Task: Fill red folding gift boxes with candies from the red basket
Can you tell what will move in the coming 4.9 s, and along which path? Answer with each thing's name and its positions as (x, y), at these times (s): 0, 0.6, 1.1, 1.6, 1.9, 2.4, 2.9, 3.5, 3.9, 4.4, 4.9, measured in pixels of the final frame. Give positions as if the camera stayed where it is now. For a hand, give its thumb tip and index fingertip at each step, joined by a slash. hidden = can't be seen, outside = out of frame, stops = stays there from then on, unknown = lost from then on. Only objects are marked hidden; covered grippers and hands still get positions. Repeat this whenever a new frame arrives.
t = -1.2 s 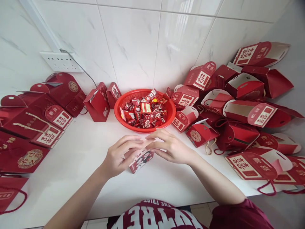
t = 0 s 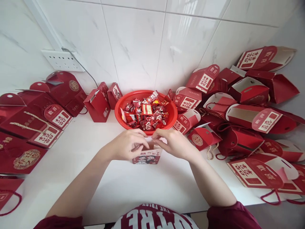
red gift box with cartoon couple: (147, 154) (149, 148) stops
large red and cream snack packet: (147, 109) (147, 109) (147, 109) (146, 110) (143, 110) (151, 111) (149, 114) (159, 112) (150, 113) (147, 114) (144, 115)
left hand: (141, 145)/(148, 149) (144, 159)/(147, 141) (146, 156)/(145, 140) (146, 155)/(144, 141) (147, 155)/(145, 141) (147, 154)/(145, 141) (147, 156)/(144, 142) (146, 140)/(147, 136) (147, 149)/(144, 143) (148, 153)/(146, 144) (148, 153)/(147, 144)
right hand: (155, 139)/(154, 141) (157, 151)/(161, 153) (163, 113)/(161, 116) (149, 119)/(152, 118) (150, 118)/(143, 113) (141, 128)/(141, 119) (148, 118)/(146, 114) (167, 100)/(156, 103) (153, 107)/(150, 105) (138, 122)/(134, 111) (146, 116)/(147, 111)

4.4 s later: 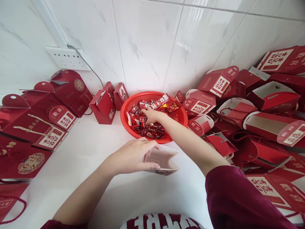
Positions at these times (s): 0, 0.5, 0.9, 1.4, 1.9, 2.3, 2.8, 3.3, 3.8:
red candy with white emblem: hidden hidden hidden (150, 119) (173, 128) (157, 161) stops
shiny dark red candy: hidden hidden hidden hidden hidden hidden (164, 124) (166, 153) (161, 160)
right hand: (146, 126)/(141, 113) (157, 122)/(158, 116) (159, 115)/(153, 114) (149, 121)/(149, 124) (173, 128)/(176, 128) (165, 126)/(161, 125) (163, 127)/(161, 122) (170, 157)/(158, 153) (134, 119)/(132, 116)

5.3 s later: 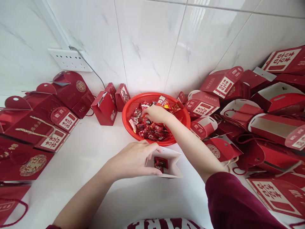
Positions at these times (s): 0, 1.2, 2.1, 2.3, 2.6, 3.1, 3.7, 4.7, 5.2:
red gift box with cartoon couple: (164, 163) (165, 162) (162, 172) (161, 177) (138, 179) (107, 144) (116, 110) stops
red gift box with rounded flaps: (203, 128) (203, 128) (203, 128) (203, 128) (203, 128) (203, 128) (203, 128) (202, 128) (189, 154)
left hand: (164, 175)/(157, 159) (156, 170)/(160, 146) (158, 174)/(160, 165) (157, 169)/(156, 171) (128, 175)/(124, 185) (96, 143)/(96, 147) (116, 109)/(111, 109) (139, 139)/(145, 138) (145, 175)/(158, 180)
right hand: (147, 116)/(143, 118) (186, 187)/(180, 137) (178, 170)/(168, 167) (177, 170)/(167, 170) (169, 174)/(160, 166) (162, 175)/(154, 170) (163, 171)/(155, 166) (205, 126)/(205, 125) (209, 167)/(204, 165)

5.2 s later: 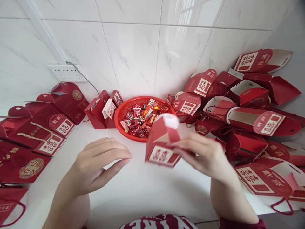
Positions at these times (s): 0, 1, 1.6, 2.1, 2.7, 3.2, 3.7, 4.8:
red gift box with rounded flaps: (163, 142) (141, 173) (146, 168) (147, 157) (152, 174) (153, 171) (149, 153) (148, 153)
left hand: (123, 158)/(131, 160) (135, 152)/(139, 156) (138, 150)/(142, 154) (155, 177)/(161, 164) (149, 196)/(145, 157) (154, 191)/(140, 150) (148, 166)/(142, 143) (146, 167)/(141, 142)
right hand: (178, 151)/(175, 150) (168, 170)/(172, 174) (158, 180)/(154, 173) (153, 178)/(149, 182) (159, 195)/(150, 184) (155, 188)/(154, 159) (174, 144)/(170, 145) (150, 130)/(143, 124)

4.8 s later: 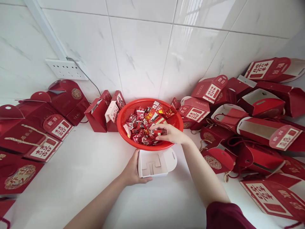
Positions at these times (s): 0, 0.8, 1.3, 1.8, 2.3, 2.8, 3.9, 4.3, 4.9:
red gift box with rounded flaps: (155, 163) (156, 163) (155, 164) (157, 171) (160, 168) (158, 166) (159, 164) stops
red candy with white emblem: (156, 132) (157, 131) (156, 164) stops
red polka-dot candy packet: hidden hidden hidden hidden hidden hidden (144, 124) (144, 124) (156, 136)
left hand: (152, 179)/(147, 150) (153, 181)/(147, 151) (153, 181)/(147, 150) (155, 191)/(150, 152) (160, 188)/(157, 155) unknown
right hand: (157, 138)/(150, 130) (159, 135)/(153, 132) (167, 150)/(159, 150) (168, 182)/(161, 155) (161, 191)/(164, 152) (161, 183)/(163, 151) stops

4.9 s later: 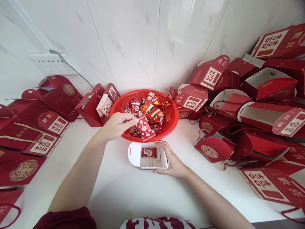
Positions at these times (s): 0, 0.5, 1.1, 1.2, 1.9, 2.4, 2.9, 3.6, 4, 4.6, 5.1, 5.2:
red gift box with rounded flaps: (151, 156) (150, 161) (146, 165) (146, 165) (156, 167) (153, 168) (151, 168) (147, 165) stops
red polka-dot candy packet: (145, 128) (146, 151) (149, 172) (149, 172) (149, 173) (148, 173) (144, 175) (154, 167) stops
left hand: (139, 120)/(134, 129) (138, 147)/(136, 157) (135, 140)/(139, 134) (133, 133)/(137, 129) (153, 174)/(155, 174) (150, 173)/(151, 181) (142, 169)/(144, 178) (134, 105)/(137, 103) (136, 114)/(134, 113) (141, 116)/(144, 115) (137, 113)/(136, 114) (136, 113)/(134, 112)
right hand: (154, 174)/(155, 143) (152, 180)/(161, 141) (152, 184)/(158, 147) (152, 184)/(158, 146) (151, 187)/(154, 146) (152, 188)/(153, 147) (151, 188)/(152, 149) (152, 187)/(152, 147) stops

